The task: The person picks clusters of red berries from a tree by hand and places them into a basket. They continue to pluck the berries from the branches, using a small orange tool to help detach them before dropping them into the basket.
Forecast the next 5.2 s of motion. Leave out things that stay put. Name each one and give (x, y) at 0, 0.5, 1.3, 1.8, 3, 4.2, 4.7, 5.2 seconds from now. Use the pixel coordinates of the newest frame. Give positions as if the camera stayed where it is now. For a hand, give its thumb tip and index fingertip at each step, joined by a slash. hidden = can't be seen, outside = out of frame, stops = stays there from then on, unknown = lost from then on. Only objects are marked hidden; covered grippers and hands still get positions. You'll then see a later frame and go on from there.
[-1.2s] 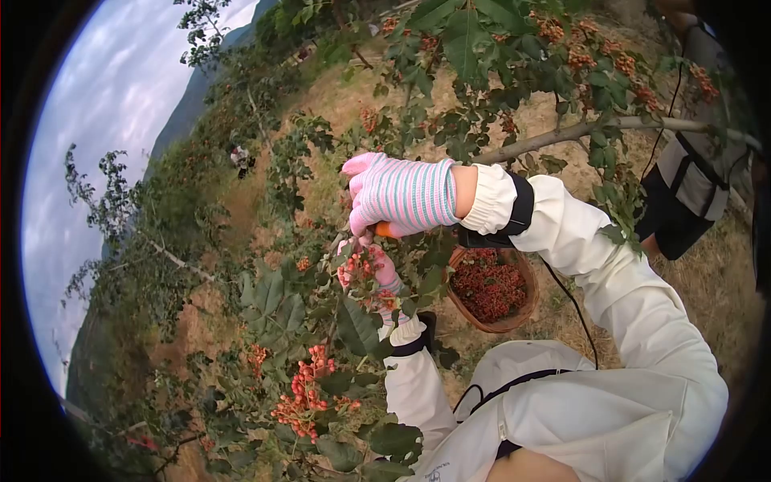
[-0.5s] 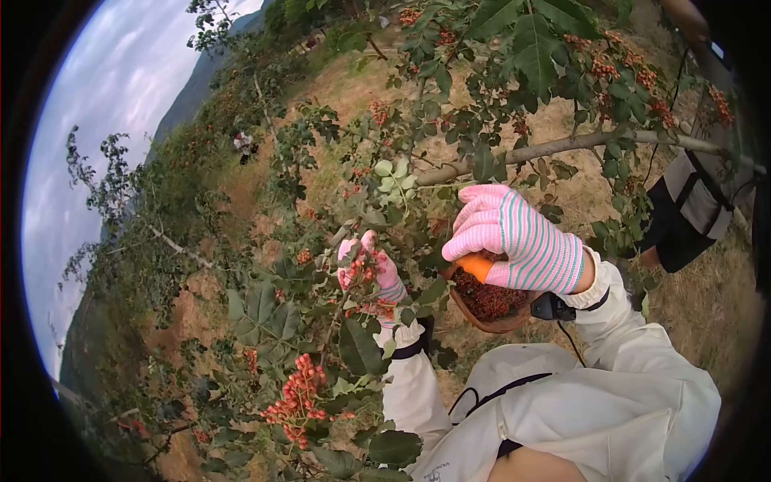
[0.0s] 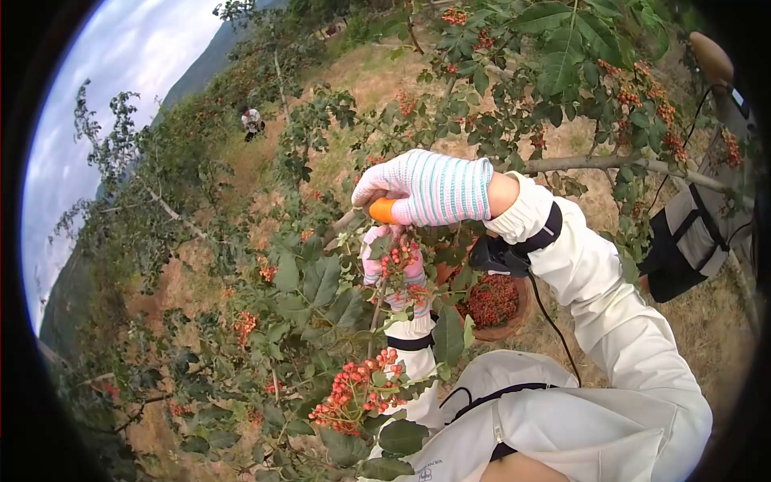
leafy berry branch: (375, 318) (375, 317) (372, 317) (304, 199) (271, 85) (276, 48) stops
red berry cluster: (399, 255) (401, 251) (399, 251) (363, 191) (289, 131) (283, 121) (203, 151) hidden
red berry cluster: (414, 295) (414, 294) (413, 295) (376, 235) (336, 96) stops
left hand: (380, 249)/(386, 233) (377, 252)/(383, 233) (369, 250)/(375, 229) (336, 244)/(348, 204) (350, 140)/(334, 137) (296, 109)/(287, 107) (204, 126)/(199, 130) (279, 92)/(285, 86)
right hand: (388, 210)/(369, 203) (389, 208)/(339, 183) (395, 191)/(362, 178) (510, 233)/(498, 192) (508, 318)/(501, 302) (510, 324)/(505, 310) stops

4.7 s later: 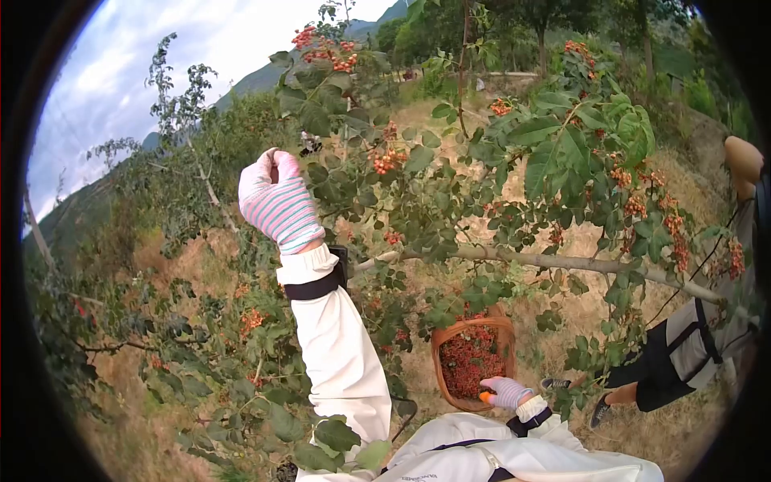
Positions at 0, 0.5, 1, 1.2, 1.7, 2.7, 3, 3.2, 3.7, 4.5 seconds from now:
leafy berry branch: (352, 111) (352, 111) (356, 112) (339, 121) (364, 105) (356, 124) (350, 119) (349, 120) (349, 122) (355, 116)
red berry cluster: (387, 160) (387, 160) (382, 146) (356, 147) (285, 151) hidden hidden hidden hidden hidden
left hand: (279, 154)/(274, 154) (344, 154)/(350, 147) (388, 144)/(374, 148) (366, 161)/(358, 166) (301, 121)/(292, 121) (391, 171)/(346, 175) (377, 164)/(378, 177) (368, 169)/(371, 181) (370, 165)/(373, 178) (363, 201)/(368, 201)
right hand: (483, 395)/(482, 381) (483, 397)/(483, 385) (485, 399)/(484, 386) (483, 399)/(482, 386) (490, 400)/(490, 387) (421, 164)/(422, 137) (398, 157)/(395, 143) (390, 161)/(387, 146) (401, 162)/(391, 142) (461, 141)/(448, 134)

